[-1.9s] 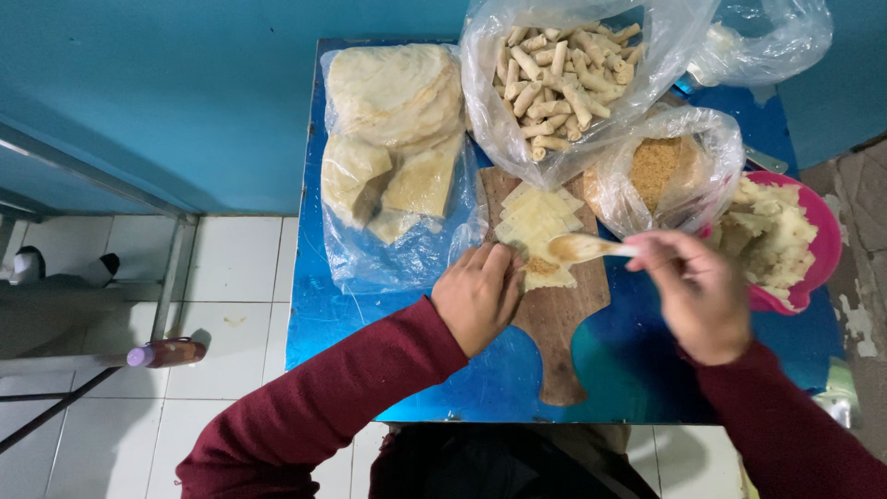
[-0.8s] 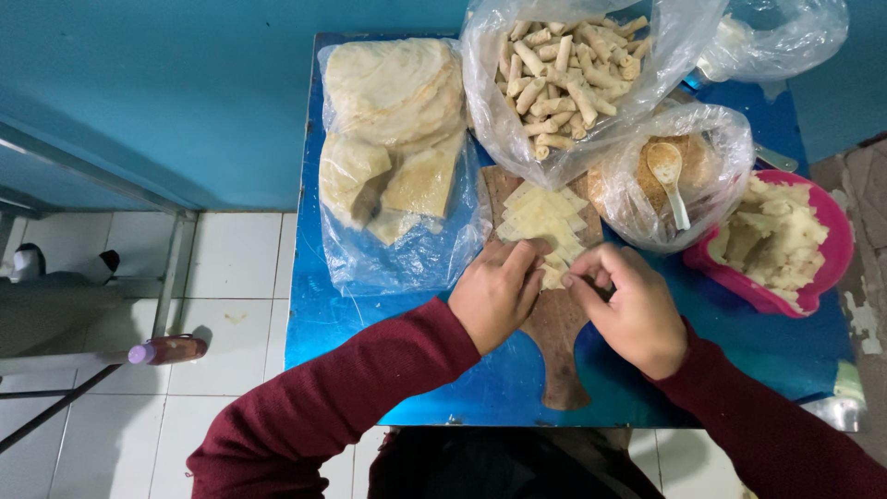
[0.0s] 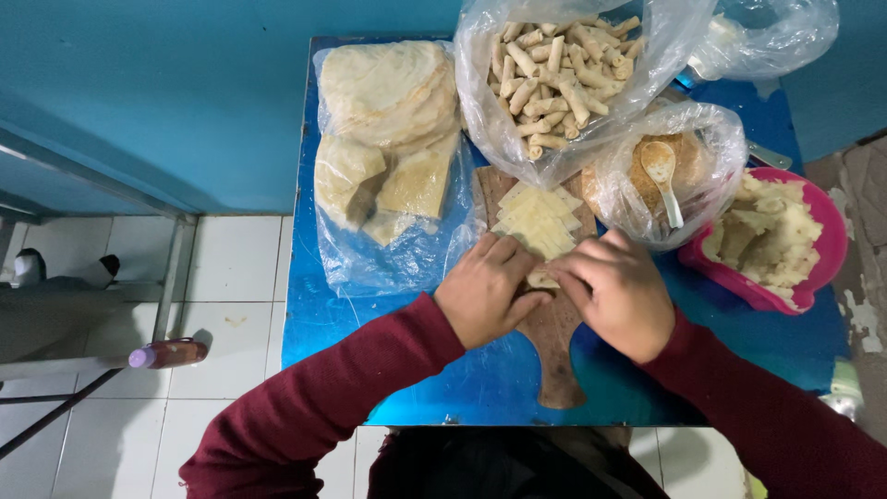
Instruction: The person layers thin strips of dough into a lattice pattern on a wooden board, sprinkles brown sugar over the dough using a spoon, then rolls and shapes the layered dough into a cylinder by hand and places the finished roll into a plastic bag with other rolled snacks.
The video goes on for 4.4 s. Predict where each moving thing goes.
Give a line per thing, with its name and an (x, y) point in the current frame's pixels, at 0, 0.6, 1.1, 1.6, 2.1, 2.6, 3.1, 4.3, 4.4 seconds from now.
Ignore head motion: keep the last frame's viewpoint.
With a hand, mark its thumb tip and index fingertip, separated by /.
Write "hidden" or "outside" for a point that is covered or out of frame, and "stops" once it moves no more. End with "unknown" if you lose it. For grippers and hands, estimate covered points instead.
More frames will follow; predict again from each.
white plastic spoon: (664, 179) (664, 179) (664, 179) (664, 179) (664, 179) (664, 179) (664, 179) (678, 190) (676, 186)
stack of thin dough wrappers: (536, 220) (536, 220) (536, 220) (536, 220) (536, 220) (536, 220) (536, 220) (559, 243) (564, 246)
sugar-filled dough wrapper: (542, 274) (535, 258) (533, 254) (536, 249) (536, 246) (535, 241) (537, 225) hidden hidden
left hand: (536, 293)/(535, 262) (525, 257)/(520, 246) (523, 262)/(527, 249) (524, 252)/(532, 242) (526, 252)/(525, 242) (521, 252)/(524, 239) (526, 255)/(517, 220) (535, 211)/(522, 208) (541, 209)/(528, 206)
right hand: (558, 276)/(553, 267) (547, 260)/(563, 258) (547, 261)/(546, 254) (548, 255)/(549, 250) (560, 252)/(549, 242) (554, 251)/(545, 236) (546, 233)/(550, 219) (678, 234)/(697, 215) (682, 226)/(697, 208)

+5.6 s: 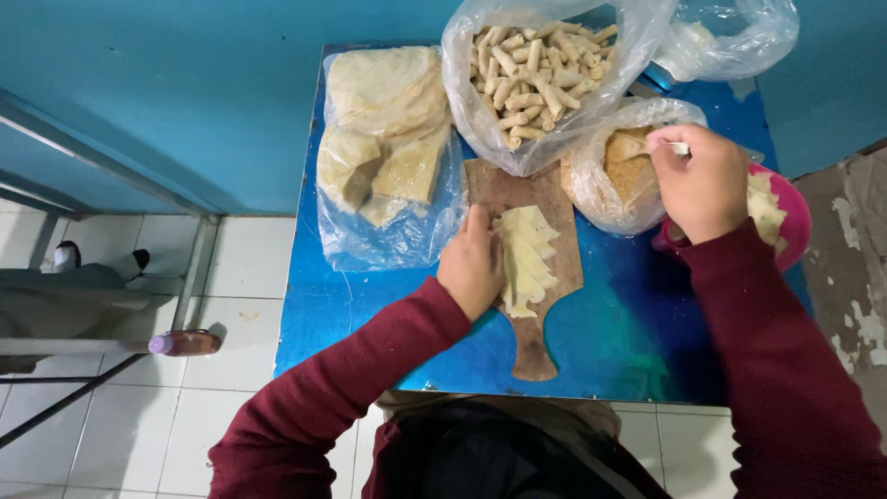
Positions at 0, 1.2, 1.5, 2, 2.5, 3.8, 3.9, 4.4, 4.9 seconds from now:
white plastic spoon: (649, 147) (648, 161) (647, 161) (646, 162) (645, 158) (530, 203) (538, 196) (603, 151) (603, 151)
sugar-filled dough wrapper: hidden hidden hidden (532, 213) (527, 204) (513, 197) (513, 196) stops
left hand: (496, 236)/(491, 216) (537, 213)/(516, 213) (530, 202)/(528, 199) (513, 195)/(517, 188) (507, 196)/(512, 188) (491, 192)/(485, 174) (492, 193)/(486, 173) (498, 187)/(496, 173) (503, 201)/(502, 177)
right hand: (654, 140)/(654, 137) (666, 153)/(659, 151) (664, 153)/(658, 150) (663, 154)/(658, 150) (667, 148)/(660, 148) (557, 228)/(543, 214) (564, 225)/(556, 212) (558, 202)/(559, 196) (536, 203)/(545, 196)

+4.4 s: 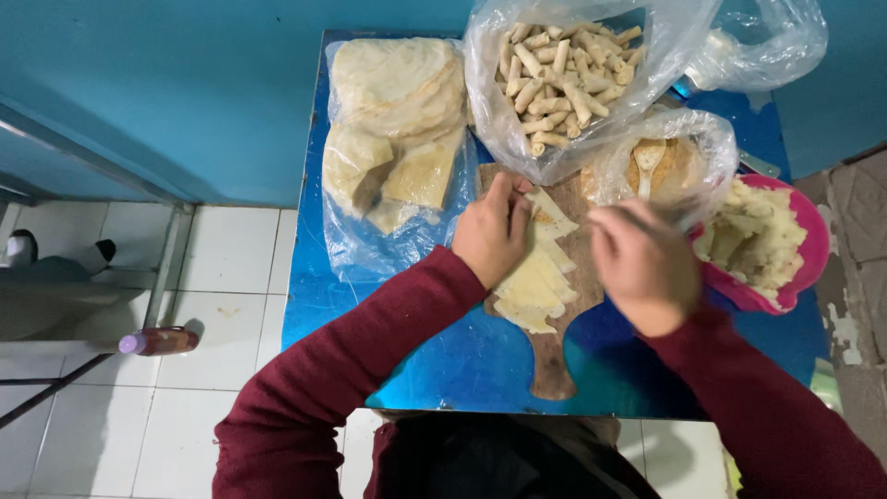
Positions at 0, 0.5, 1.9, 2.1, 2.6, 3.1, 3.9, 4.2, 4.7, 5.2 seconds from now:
stack of thin dough wrappers: (536, 276) (536, 276) (527, 296) stops
sugar-filled dough wrapper: (549, 215) (545, 209) (536, 212) (535, 214) (536, 215) (539, 210) (536, 213) (533, 223) stops
left hand: (525, 203)/(523, 188) (528, 217)/(529, 192) (505, 247)/(496, 249) (514, 247)/(516, 227) (514, 233)/(531, 211) (534, 229)/(531, 209) (522, 217)/(524, 207) (519, 235)/(522, 220) (518, 239)/(527, 228) (518, 233)/(523, 220)
right hand: (591, 223)/(593, 216) (560, 219)/(569, 211) (544, 217)/(547, 212) (547, 220)/(547, 213) (553, 222)/(550, 215) (554, 218)/(555, 215) (549, 220)/(542, 210) (547, 226)/(547, 222) (551, 230)/(547, 224) (554, 225)/(546, 217)

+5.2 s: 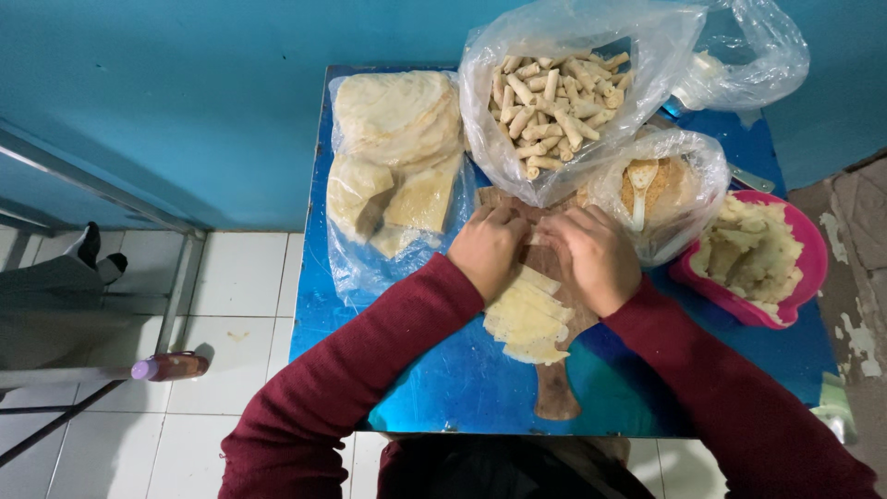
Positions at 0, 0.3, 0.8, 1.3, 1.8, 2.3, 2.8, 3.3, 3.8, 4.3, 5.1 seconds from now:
white plastic spoon: (640, 190) (640, 190) (640, 190) (640, 190) (640, 190) (640, 190) (637, 190) (659, 185) (652, 182) (683, 197) (560, 322)
stack of thin dough wrappers: (527, 315) (527, 315) (527, 315) (534, 316) (540, 322) (564, 321) (557, 303) (537, 292) (524, 287) stops
left hand: (518, 248)/(522, 234) (520, 247)/(522, 234) (499, 256)/(507, 241) (512, 319)/(484, 282) (517, 312)/(506, 293) (555, 311)/(552, 263) (529, 275)/(547, 219) (508, 271)/(514, 237) (521, 316)/(496, 290) (521, 321)/(503, 304) (505, 322)/(501, 301)
right hand: (553, 238)/(544, 230) (541, 241)/(542, 231) (552, 244)/(536, 227) (543, 237)/(544, 226) (625, 134)/(639, 89) (643, 229)/(663, 238) (625, 220)/(655, 227) (691, 183)/(692, 194) (669, 172)/(662, 173) (743, 193)/(726, 192) (605, 335)/(596, 327)

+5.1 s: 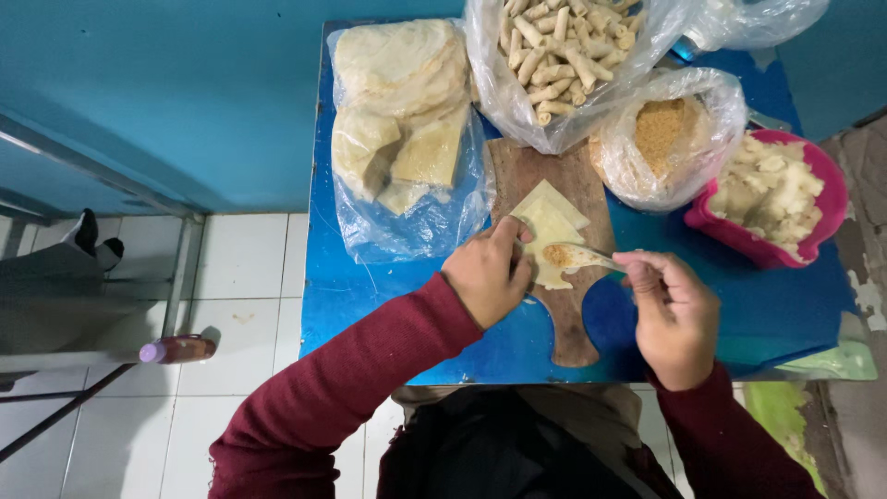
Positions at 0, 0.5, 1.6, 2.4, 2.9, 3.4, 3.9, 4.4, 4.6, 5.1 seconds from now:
white plastic spoon: (582, 258) (576, 253) (664, 135) stops
sugar-filled dough wrapper: (552, 255) (552, 255) (557, 242) (550, 252) (544, 258) (543, 252) (541, 242) (533, 248) stops
left hand: (527, 258)/(522, 237) (529, 260)/(537, 234) (537, 259)/(545, 208) (537, 263)/(543, 252) (540, 279)/(538, 254) (529, 248)/(529, 241) (527, 242)/(524, 234) (523, 255)/(523, 240) stops
right hand: (633, 263)/(622, 258) (623, 273)/(617, 265) (579, 264)/(587, 256) (569, 260)/(573, 243) (562, 265)/(562, 258) (566, 260)/(548, 247) (547, 245)/(549, 235) (548, 256)/(545, 244) stops

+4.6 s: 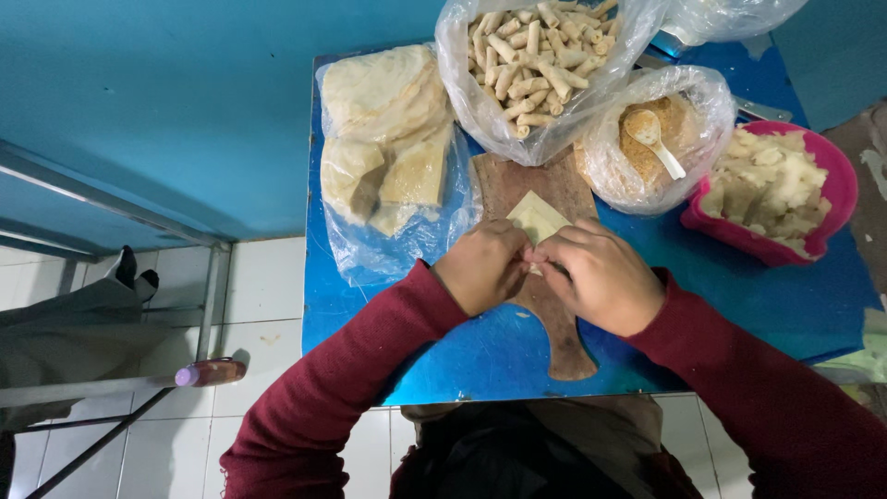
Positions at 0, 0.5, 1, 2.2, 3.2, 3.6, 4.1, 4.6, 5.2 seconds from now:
white plastic spoon: (653, 141) (653, 141) (653, 141) (653, 141) (650, 140) (648, 139) (650, 123) (680, 137) (587, 231)
sugar-filled dough wrapper: (532, 263) (532, 265) (534, 259) (525, 240) (580, 65) hidden hidden hidden hidden
left hand: (522, 268)/(522, 255) (524, 272)/(523, 257) (519, 256)/(523, 249) (526, 268)/(510, 237) (527, 265)/(511, 245) (526, 262)/(511, 258) (515, 255)/(508, 248) (517, 254)/(498, 239) (514, 257)/(492, 243)
right hand: (544, 270)/(541, 259) (546, 268)/(541, 257) (548, 255)/(544, 249) (545, 257)/(538, 234) (587, 32)/(572, 32) (644, 154)/(676, 155) (638, 118)/(642, 105) (712, 118)/(703, 114) (627, 227)/(619, 218)

